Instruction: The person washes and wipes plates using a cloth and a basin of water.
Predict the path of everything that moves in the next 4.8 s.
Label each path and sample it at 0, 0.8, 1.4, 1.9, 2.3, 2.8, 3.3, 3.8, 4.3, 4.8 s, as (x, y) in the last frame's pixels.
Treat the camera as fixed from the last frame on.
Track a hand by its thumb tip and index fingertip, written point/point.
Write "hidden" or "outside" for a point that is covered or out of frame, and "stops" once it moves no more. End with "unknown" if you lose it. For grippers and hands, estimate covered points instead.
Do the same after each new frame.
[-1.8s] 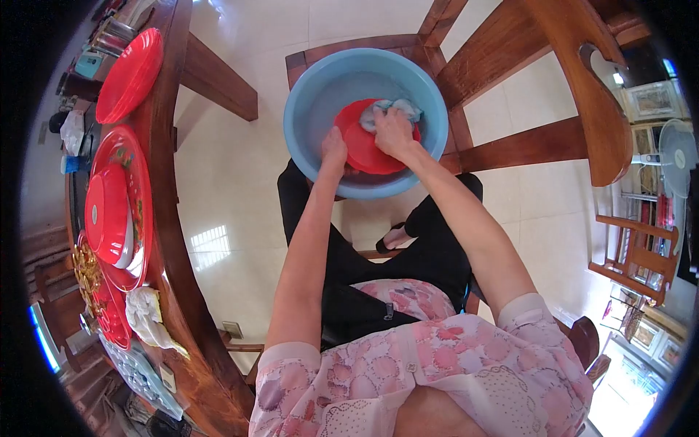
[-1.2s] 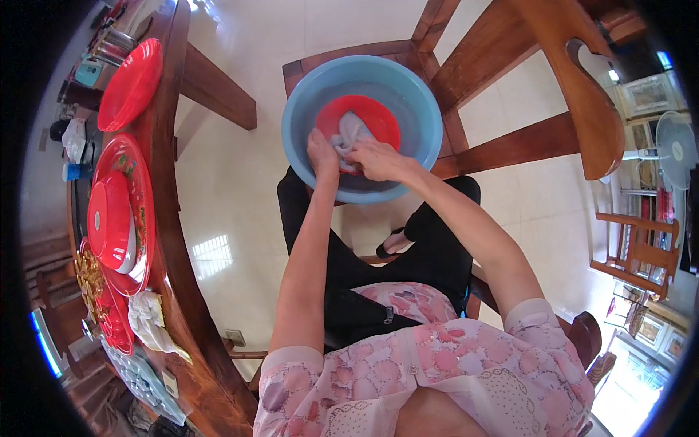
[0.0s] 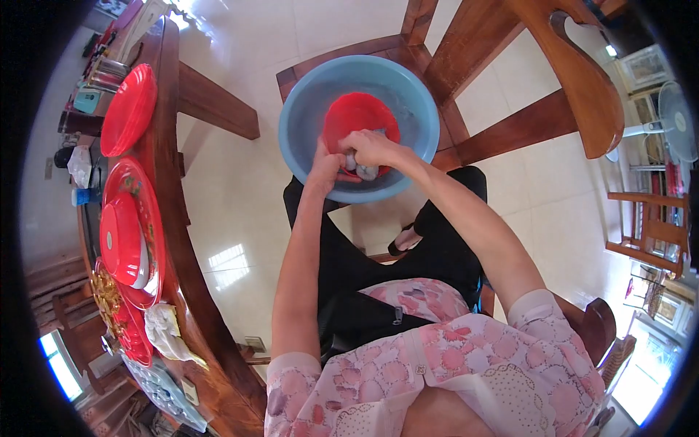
red scalloped plastic plate: (360, 127) (356, 134) (358, 135) (350, 137) (357, 132) (361, 132) (343, 123) (337, 128) (333, 124) (312, 121)
blue-grey wet cloth: (365, 163) (393, 120) (393, 133) (385, 114) (345, 120) (382, 140) (375, 142) (381, 135) stops
white cloth with yellow trim: (166, 332) (166, 332) (166, 332) (166, 332) (166, 332) (166, 332) (166, 332) (165, 335) (181, 344) (357, 221)
left hand: (347, 161)/(334, 129) (341, 156)/(334, 133) (335, 154)/(327, 123) (344, 156)/(328, 129) (344, 159)/(328, 127) (341, 157)/(332, 122) (328, 161)/(314, 128) (330, 164)/(314, 131) (328, 157)/(303, 130) (315, 159)/(290, 137)
right hand: (358, 159)/(348, 156) (373, 141)/(375, 137) (375, 163)/(376, 156) (361, 123)/(358, 107) (346, 143)/(328, 132) (379, 167)/(378, 163) (384, 150)/(388, 146) (187, 333)/(171, 333) (180, 361)/(160, 348) (370, 216)/(363, 188)

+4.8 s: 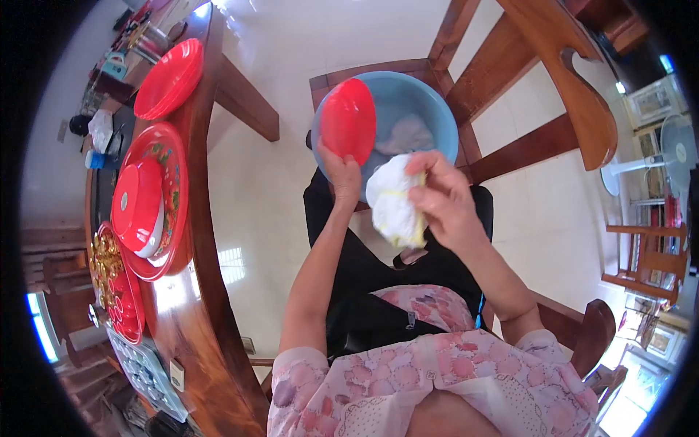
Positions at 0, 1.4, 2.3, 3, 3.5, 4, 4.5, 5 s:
red scalloped plastic plate: (348, 122) (417, 140) (417, 179) (393, 132) (388, 136) (391, 155) (400, 160) (404, 156)
white cloth with yellow trim: (396, 201) (381, 152) (390, 164) (402, 138) (408, 143) (411, 132) (394, 159) (392, 148)
left hand: (346, 157)/(326, 134) (387, 182)/(392, 146) (372, 169)/(384, 134) (368, 151)/(368, 104) (382, 157)/(345, 118) (357, 165)/(358, 121) (359, 139)/(363, 130) (362, 139)/(364, 132)
right hand: (413, 193)/(410, 170) (401, 171)/(381, 164) (390, 143)/(384, 127) (413, 130)/(421, 128) (421, 135)/(423, 121) (422, 127)/(428, 105) (399, 167)/(408, 119) (392, 157)/(401, 124)

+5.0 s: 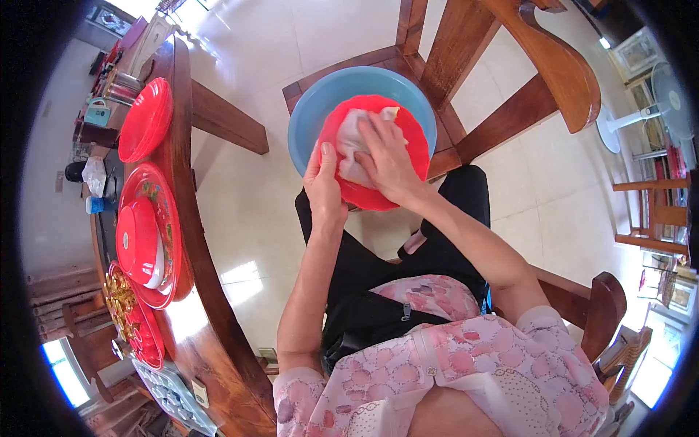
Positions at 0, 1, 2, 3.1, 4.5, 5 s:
red scalloped plastic plate: (372, 152) (366, 153) (357, 145) (357, 157) (372, 175) (366, 158)
white cloth with yellow trim: (360, 145) (341, 147) (415, 140) (369, 106) (362, 119) (378, 108)
left hand: (325, 143)/(330, 135) (311, 138)/(320, 131) (302, 138)/(303, 129) (378, 169)/(377, 146) (388, 181)/(371, 147) (381, 200)/(362, 157)
right hand: (360, 155)/(362, 121) (346, 153)/(338, 125) (402, 132)/(401, 125) (356, 115)/(367, 85) (354, 146)/(350, 110) (380, 94)/(363, 87)

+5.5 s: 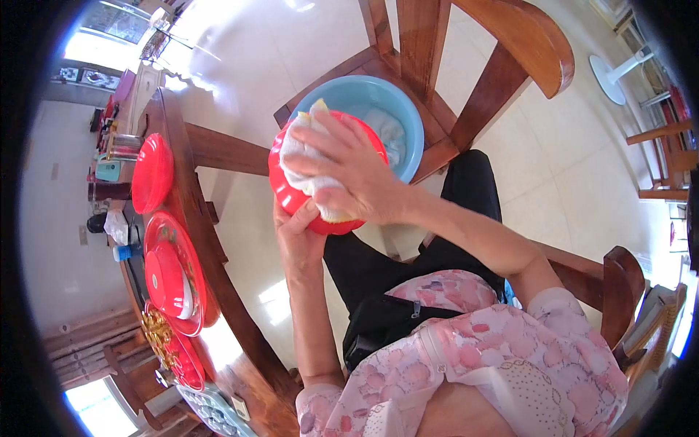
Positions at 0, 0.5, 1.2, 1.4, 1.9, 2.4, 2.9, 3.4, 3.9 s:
red scalloped plastic plate: (325, 172) (333, 174) (318, 176) (312, 169) (300, 157) (336, 169) (318, 181) (332, 190) (327, 208)
white cloth with yellow trim: (307, 156) (344, 133) (367, 128) (364, 136) (324, 176) (321, 176) (340, 151) (347, 141) (333, 166)
left hand: (314, 201)/(296, 165) (352, 214)/(336, 183) (272, 215)/(270, 180) (258, 203)/(266, 173) (270, 183)/(271, 156) (310, 191)/(302, 166) (294, 194)/(291, 169) (316, 205)/(306, 178) (324, 223)/(309, 191)
right hand: (315, 196)/(293, 160) (336, 117)/(326, 116) (361, 114)/(337, 115) (362, 135)/(349, 108) (323, 199)/(315, 161) (312, 200)/(303, 167) (338, 170)/(335, 137) (343, 137)/(344, 110) (329, 166)/(324, 132)

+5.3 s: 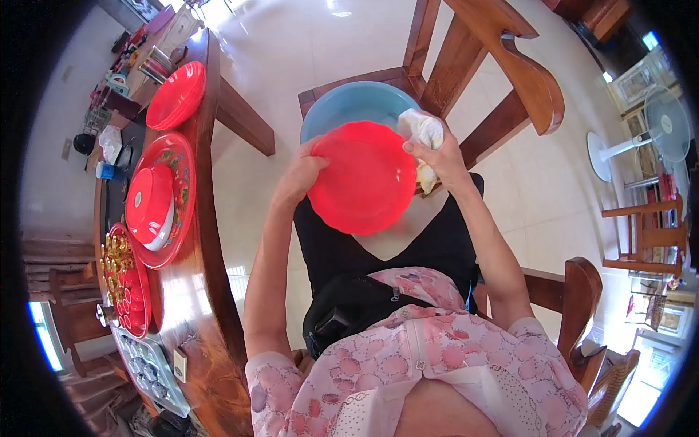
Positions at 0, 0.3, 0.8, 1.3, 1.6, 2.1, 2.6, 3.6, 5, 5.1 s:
red scalloped plastic plate: (362, 177) (368, 180) (362, 160) (358, 104) (353, 125) (357, 114) (355, 138) (377, 143) (363, 94) (365, 100)
white cloth with yellow trim: (424, 140) (352, 129) (352, 124) (358, 155) (373, 143) (385, 121) (383, 110) (351, 113) (390, 125) (390, 129)
left hand: (329, 160)/(340, 138) (346, 143)/(358, 133) (332, 134)/(349, 118) (319, 118)/(319, 79) (313, 127)/(323, 86) (329, 119)/(317, 69) (321, 143)/(337, 101) (342, 145)/(350, 121) (340, 136)/(318, 87) (333, 137)/(322, 84)
right hand: (404, 143)/(415, 114) (353, 154)/(337, 99) (354, 123)/(338, 101) (371, 137)/(355, 139) (374, 123)/(371, 118) (383, 106)/(386, 92) (373, 107)/(379, 84) (344, 120)/(333, 99) (392, 101)/(393, 94) (390, 104)/(392, 97)

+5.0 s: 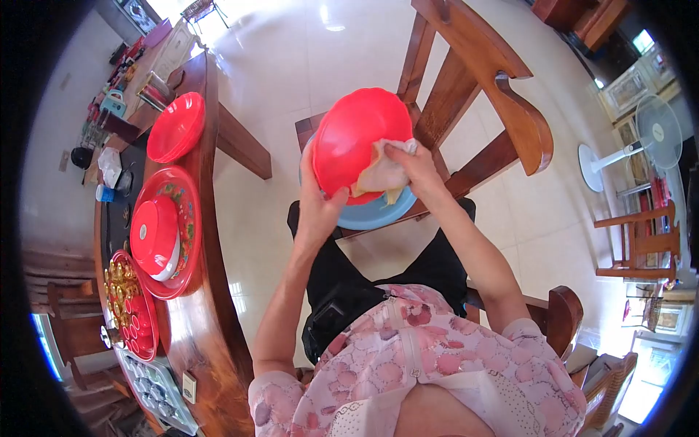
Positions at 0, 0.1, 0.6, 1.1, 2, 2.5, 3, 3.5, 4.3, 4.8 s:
red scalloped plastic plate: (360, 142) (362, 147) (364, 163) (383, 183) (357, 161) (356, 169) (358, 149) (352, 144) (351, 189) (362, 177)
white cloth with yellow trim: (386, 168) (386, 171) (391, 140) (362, 154) (388, 175) (385, 178) (388, 179) (396, 160) (352, 159) (379, 130)
left hand: (340, 186)/(318, 139) (333, 187)/(322, 137) (336, 182)/(325, 137) (343, 189)/(352, 150) (329, 172)/(311, 142) (326, 179)/(329, 144) (363, 195)/(355, 161) (360, 192)/(368, 165) (343, 181)/(342, 158) (348, 178)/(354, 171)
right hand: (388, 145)/(388, 137) (386, 147)/(387, 138) (384, 124)/(390, 111) (358, 158)/(351, 136) (396, 157)/(393, 144) (386, 161)/(386, 153) (395, 163)/(392, 151) (403, 134)/(389, 140) (350, 190)/(349, 157) (385, 124)/(383, 114)

